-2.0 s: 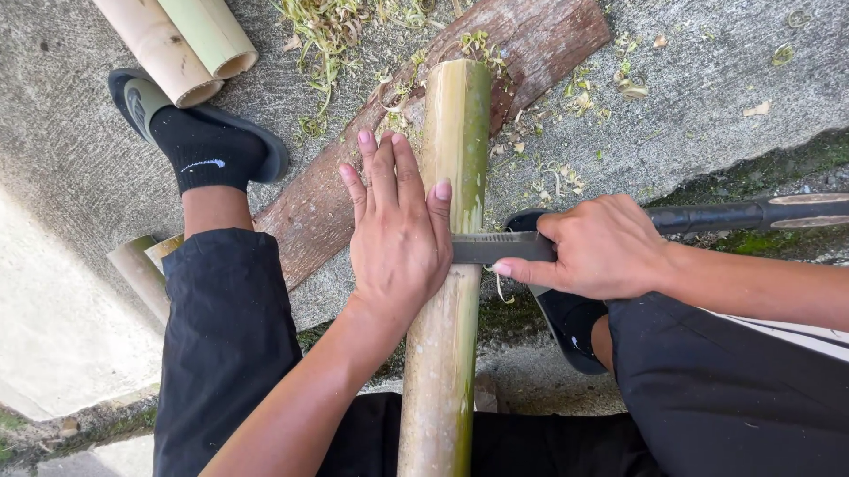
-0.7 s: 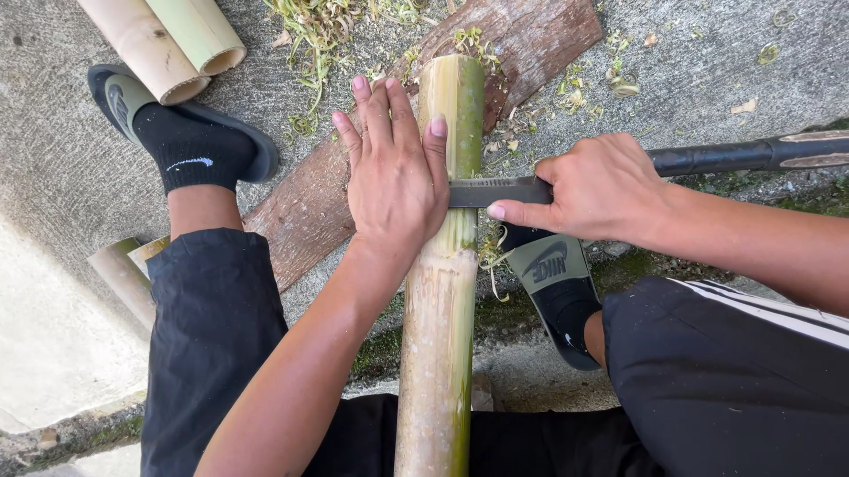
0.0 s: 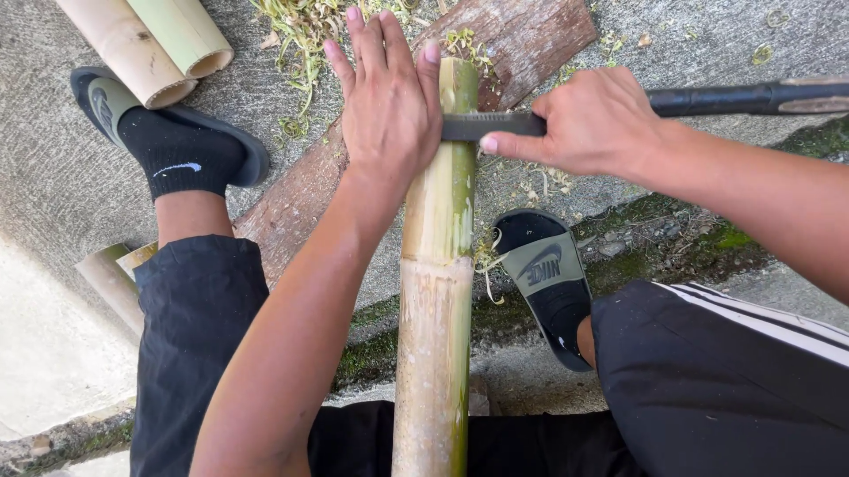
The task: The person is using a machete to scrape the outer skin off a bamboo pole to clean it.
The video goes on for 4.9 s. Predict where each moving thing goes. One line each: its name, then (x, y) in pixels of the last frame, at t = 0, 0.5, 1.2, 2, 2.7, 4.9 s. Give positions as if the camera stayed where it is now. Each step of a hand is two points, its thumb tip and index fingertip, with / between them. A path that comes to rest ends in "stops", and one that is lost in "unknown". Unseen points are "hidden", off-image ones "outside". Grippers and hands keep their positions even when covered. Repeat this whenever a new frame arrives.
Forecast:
machete with long black handle: (527, 125) (516, 52) (531, 264) (530, 260) (533, 228) (532, 61)
left hand: (432, 51)/(383, 15) (416, 13)/(413, 10) (442, 219)/(393, 162) (437, 200)/(389, 148) (436, 162)/(388, 114) unknown
right hand: (494, 158)/(569, 148) (478, 77)/(551, 73) (502, 296)/(556, 268) (498, 289)/(557, 271) (499, 255)/(563, 246) (499, 95)/(560, 93)

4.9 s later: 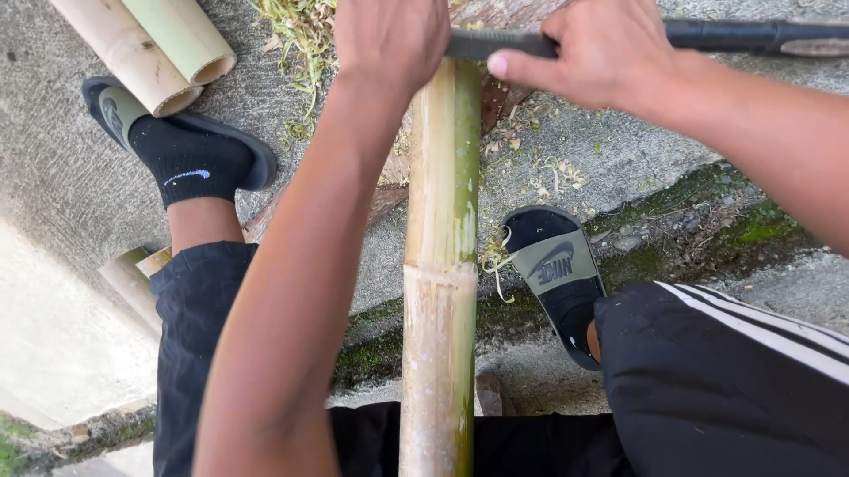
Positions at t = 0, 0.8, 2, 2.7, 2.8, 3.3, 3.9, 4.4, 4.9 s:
machete with long black handle: (536, 45) (538, 264) (541, 236) (539, 227) (539, 227) (537, 185) (536, 156) (530, 124) (525, 110)
right hand: (500, 83)/(567, 77) (512, 293)/(570, 268) (507, 265)/(577, 253) (506, 253)/(574, 241) (506, 253)/(573, 241) (504, 214)/(568, 208) (503, 183)/(572, 173) (493, 152)/(563, 141) (489, 142)/(561, 129)

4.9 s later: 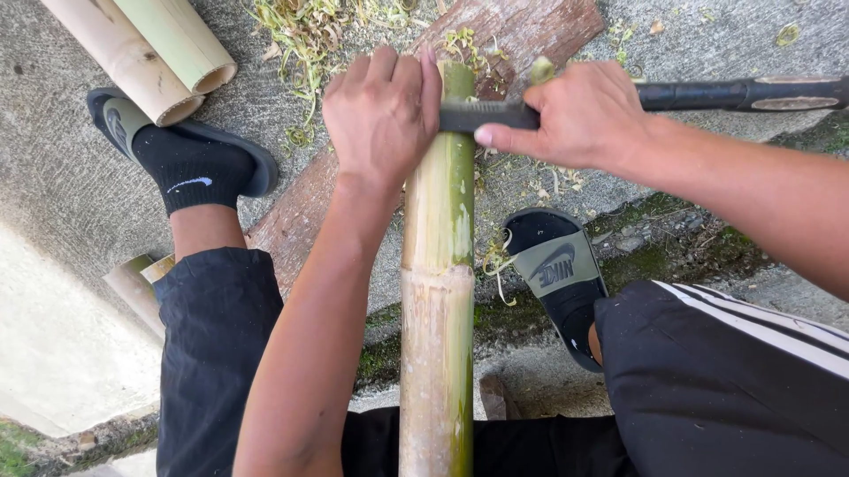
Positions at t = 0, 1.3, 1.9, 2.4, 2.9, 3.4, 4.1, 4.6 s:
machete with long black handle: (521, 117) (531, 198) (530, 195) (525, 136) (533, 203) (529, 139) (526, 88) (524, 43)
left hand: (430, 53)/(411, 94) (415, 162)/(402, 195) (422, 148)/(407, 183) (415, 87)/(398, 124) (425, 156)/(410, 190) (419, 90)/(404, 126) (415, 39)/(401, 70) outside/(398, 23)
right hand: (486, 148)/(557, 134) (494, 225)/(567, 212) (494, 219)/(564, 214) (490, 166)/(561, 162) (499, 227)/(568, 223) (494, 167)/(570, 161) (489, 115)/(567, 105) (486, 71)/(564, 72)

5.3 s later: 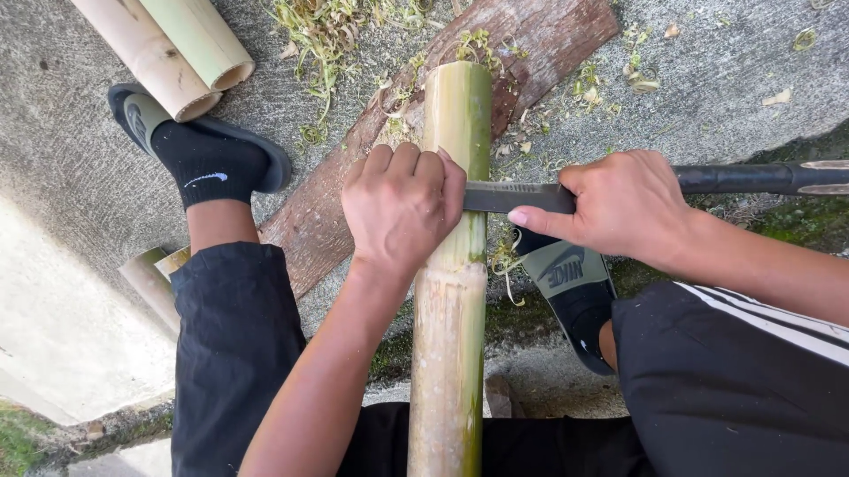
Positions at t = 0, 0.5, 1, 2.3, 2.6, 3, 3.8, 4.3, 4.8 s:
machete with long black handle: (553, 199) (549, 174) (549, 132) (561, 141) (557, 259) (559, 261) (558, 256) (555, 240) (558, 226)
left hand: (442, 153)/(429, 187) (440, 122)/(427, 159) (442, 78)/(427, 110) (455, 89)/(426, 125) (468, 227)/(449, 271) (466, 233)/(451, 275) (464, 220)/(450, 260) (457, 197)/(444, 234) (458, 182)/(443, 217)
right hand: (518, 222)/(591, 215) (515, 199)/(592, 200) (514, 157)/(591, 158) (533, 172)/(605, 169) (535, 291)/(589, 266) (535, 295)/(585, 271) (526, 287)/(584, 268) (522, 269)/(583, 256) (525, 253)/(587, 249)

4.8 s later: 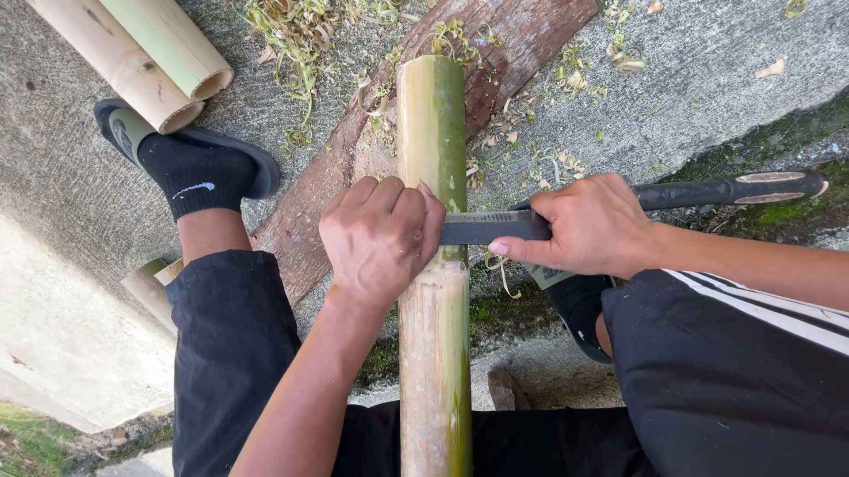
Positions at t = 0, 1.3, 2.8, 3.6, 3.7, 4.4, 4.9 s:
machete with long black handle: (529, 225) (523, 125) (519, 46) (528, 231) (528, 224) (526, 146) (522, 110)
left hand: (422, 188)/(408, 225) (412, 75)/(399, 111) unknown
right hand: (501, 253)/(567, 244) (492, 154)/(562, 143) (487, 79)/(562, 75) (504, 258)/(576, 245) (503, 253)/(575, 240) (501, 175)/(579, 170) (493, 142)/(569, 126)

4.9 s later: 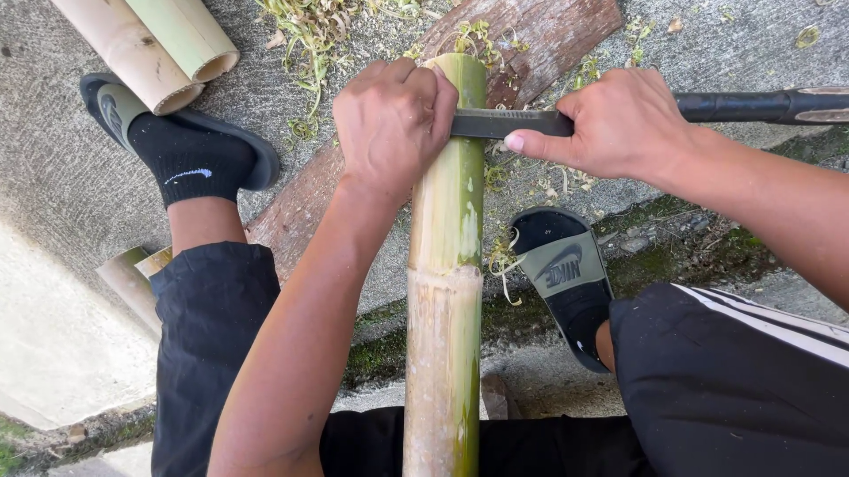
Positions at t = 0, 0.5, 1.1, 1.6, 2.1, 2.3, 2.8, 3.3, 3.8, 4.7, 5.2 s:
machete with long black handle: (550, 123) (547, 89) (556, 84) (553, 267) (553, 273) (551, 271) (554, 252) (551, 224) (553, 187) (548, 140) (545, 92)
left hand: (439, 73)/(423, 105) (441, 33)/(424, 62) (454, 29)/(429, 54) (455, 247)/(438, 288) (456, 248)/(441, 289) (456, 241)/(442, 282) (452, 215)/(437, 253) (449, 186)/(433, 222) (451, 138)/(434, 173) (438, 89)/(422, 128) (438, 40)/(420, 71)
right hand: (516, 153)/(590, 142) (515, 117)/(591, 109) (523, 111)/(596, 112) (528, 301)/(580, 272) (526, 307)/(576, 279) (524, 304)/(574, 276) (522, 284)/(578, 264) (520, 254)/(587, 244) (520, 216)/(586, 209) (513, 170)/(581, 158) (509, 122)/(581, 111)

